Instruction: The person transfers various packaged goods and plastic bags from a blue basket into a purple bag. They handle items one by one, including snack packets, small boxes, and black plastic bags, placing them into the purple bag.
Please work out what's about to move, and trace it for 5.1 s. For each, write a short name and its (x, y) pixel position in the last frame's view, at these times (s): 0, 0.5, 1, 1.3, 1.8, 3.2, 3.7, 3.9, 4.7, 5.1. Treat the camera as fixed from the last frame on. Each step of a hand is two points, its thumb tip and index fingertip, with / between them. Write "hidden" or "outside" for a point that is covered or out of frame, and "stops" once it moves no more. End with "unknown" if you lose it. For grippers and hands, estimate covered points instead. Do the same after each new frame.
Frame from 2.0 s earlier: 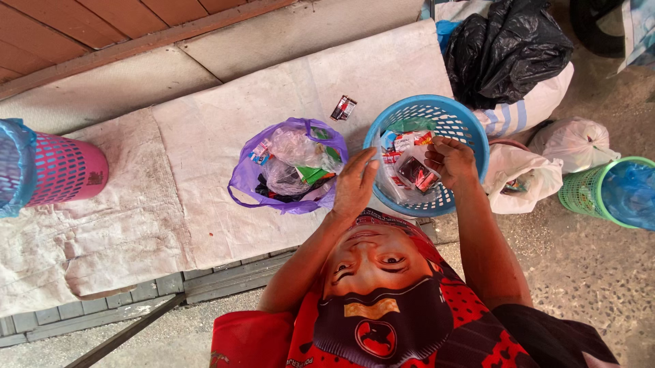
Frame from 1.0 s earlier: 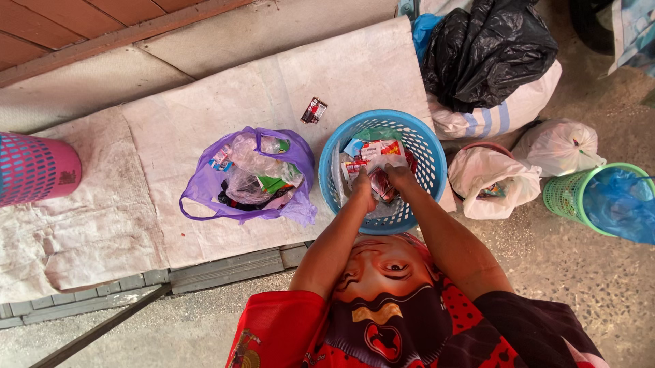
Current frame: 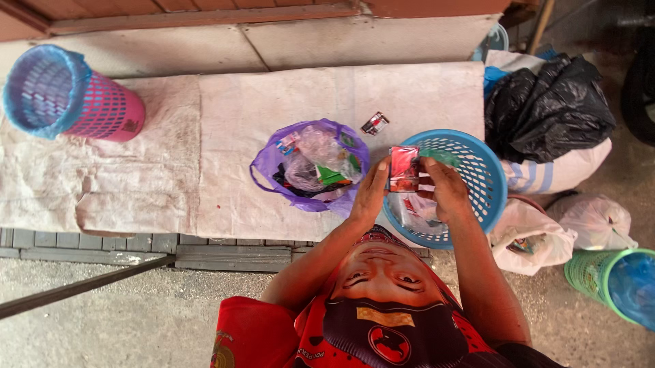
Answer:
black and red cigarette box: (403, 170) (325, 183) (323, 157) (335, 155) (346, 156) (341, 149) stops
white plastic bag with red-white packet: (418, 208) (418, 208) (418, 208) (418, 208) (418, 208) (436, 188) (433, 186) (431, 188) (453, 181) (435, 173)
left hand: (380, 166)/(390, 159) (300, 182)/(314, 175) (319, 168)/(312, 152) (340, 177)/(341, 160) (345, 181)/(349, 162) (420, 165)/(423, 172) (417, 166)/(417, 172) (416, 166)/(416, 173) (446, 178)/(441, 161) (401, 180)/(392, 169)
right hand: (430, 161)/(417, 163) (345, 172)/(342, 177) (351, 155)/(357, 143) (351, 164)/(352, 145) (367, 166)/(373, 150) (462, 177)/(457, 185) (445, 182)/(450, 168) (440, 188)/(443, 172) (472, 185)/(470, 185) (468, 185)/(461, 176)

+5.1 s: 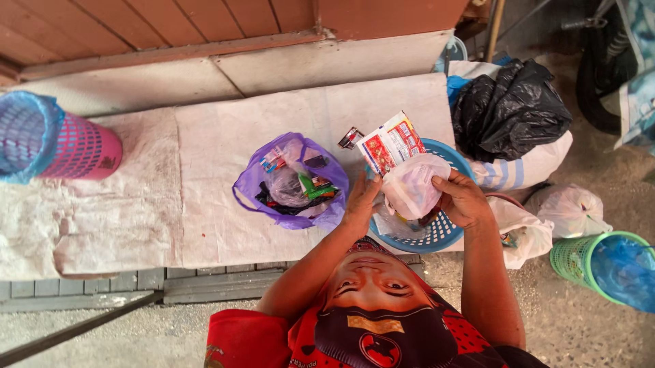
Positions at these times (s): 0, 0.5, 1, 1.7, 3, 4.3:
white plastic bag with red-white packet: (406, 171) (325, 187) (286, 178) (296, 183) (290, 184) (270, 186)
red, green and white seasoning packets: hidden hidden (396, 186) (396, 186) (396, 186) (419, 183)
left hand: (375, 180)/(368, 172) (323, 211)/(315, 194) (254, 207)/(237, 205) (251, 205)/(230, 203) (302, 202)/(299, 181) (397, 171)/(401, 176)
right hand: (437, 178)/(429, 171) (352, 188)/(351, 182) (302, 187)/(299, 177) (307, 184)/(306, 176) (332, 160)/(348, 141) (448, 175)/(442, 177)

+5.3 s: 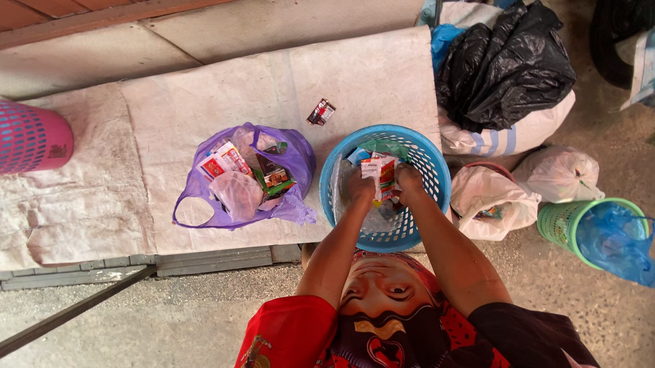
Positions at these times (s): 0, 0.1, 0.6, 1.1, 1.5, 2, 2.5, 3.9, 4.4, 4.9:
red, green and white seasoning packets: (380, 177) (380, 177) (369, 191) (297, 204) (259, 202) (257, 174) (251, 174) (240, 171) stops
red instant noodle packet: (269, 253) (269, 253) (269, 253) (269, 253) (269, 253) (269, 253) (269, 253) (372, 184) (372, 182) (379, 192)
left hand: (371, 177)/(371, 170) (370, 175)/(370, 165) (348, 195)/(350, 183) (266, 218)/(266, 204) (223, 224)/(220, 204) (238, 200)/(229, 187) (234, 194)/(253, 187) (361, 179)/(368, 181) (363, 182)/(365, 179) (370, 186)/(371, 176)
right hand: (398, 169)/(397, 165) (397, 167)/(395, 164) (383, 182)/(383, 178) (297, 208)/(297, 197) (262, 211)/(261, 206) (267, 193)/(267, 186) (283, 193)/(281, 183) (378, 169)/(381, 165) (381, 174)/(378, 168) (386, 179)/(385, 172)

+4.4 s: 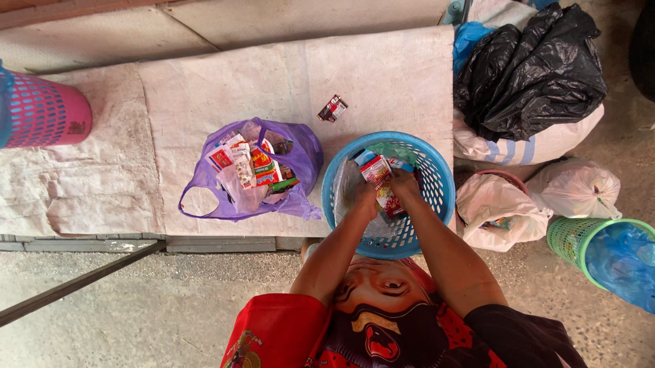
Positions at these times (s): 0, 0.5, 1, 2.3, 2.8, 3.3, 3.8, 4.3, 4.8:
red instant noodle packet: (383, 185) (391, 190) (341, 205) (264, 170) (275, 157) (266, 161) stops
dark brown cigarette box: hidden hidden hidden (378, 201) (378, 201) (378, 201) (378, 201) (384, 191) (397, 192)
left hand: (373, 182)/(376, 179) (380, 188)/(382, 178) (320, 212)/(323, 201) (263, 201)/(252, 178) (269, 182)/(265, 160) (253, 194)/(255, 181) (320, 211)/(333, 196) (371, 172)/(377, 183) (384, 185)/(389, 174)
right hand: (392, 176)/(390, 170) (397, 183)/(397, 175) (344, 207)/(345, 193) (291, 196)/(294, 184) (301, 201)/(304, 190) (357, 191)/(355, 186) (405, 194)/(402, 189) (408, 181)/(402, 183) (414, 184)/(406, 180)

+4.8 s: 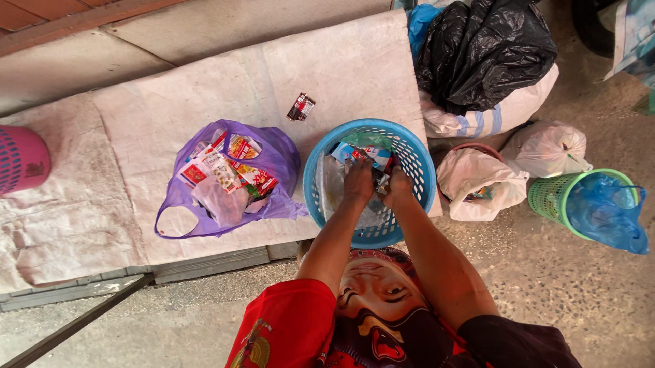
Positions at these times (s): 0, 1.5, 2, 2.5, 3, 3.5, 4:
dark brown cigarette box: (381, 179) (309, 182) (243, 207) (225, 196) (213, 200) stops
clear bubble wrap bag: (336, 189) (336, 189) (336, 189) (336, 189) (336, 189) (336, 189) (331, 213)
left hand: (367, 174)/(370, 163) (282, 212)/(277, 193) (212, 242)/(210, 228) (200, 236)/(199, 222) (205, 234)/(216, 219) (260, 219)/(282, 205) (277, 208)/(295, 199)
right hand: (396, 168)/(387, 166) (317, 190)/(312, 183) (228, 210)/(231, 209) (202, 199)/(210, 198) (232, 193)/(235, 191) (332, 183)/(324, 179) (307, 226)/(317, 209)

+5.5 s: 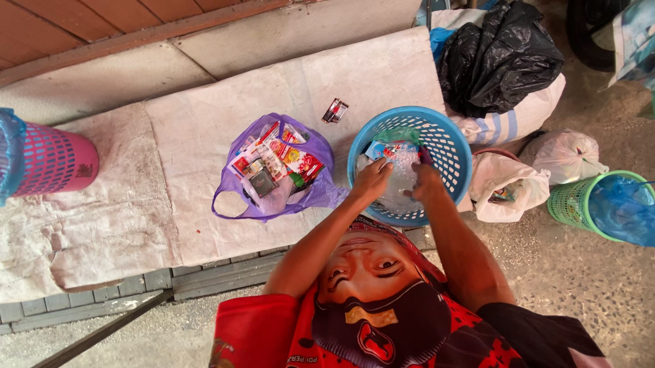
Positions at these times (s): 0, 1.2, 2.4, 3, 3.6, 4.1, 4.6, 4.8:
clear bubble wrap bag: (398, 182) (393, 166) (266, 188) (268, 167) (280, 155) (286, 152) (283, 154) (275, 156)
left hand: (390, 165)/(387, 166) (394, 179)/(390, 176) (271, 195)/(265, 182) (289, 177)/(275, 155) (307, 162)/(292, 137) (311, 161)/(297, 135) (301, 159)/(295, 143) (284, 158)/(281, 147)
right hand: (414, 164)/(419, 167) (403, 162)/(402, 163) (298, 172)/(299, 158) (308, 149)/(308, 130) (304, 151)/(306, 135) (312, 149)/(313, 136) (307, 148)/(305, 139) (319, 148)/(316, 138)

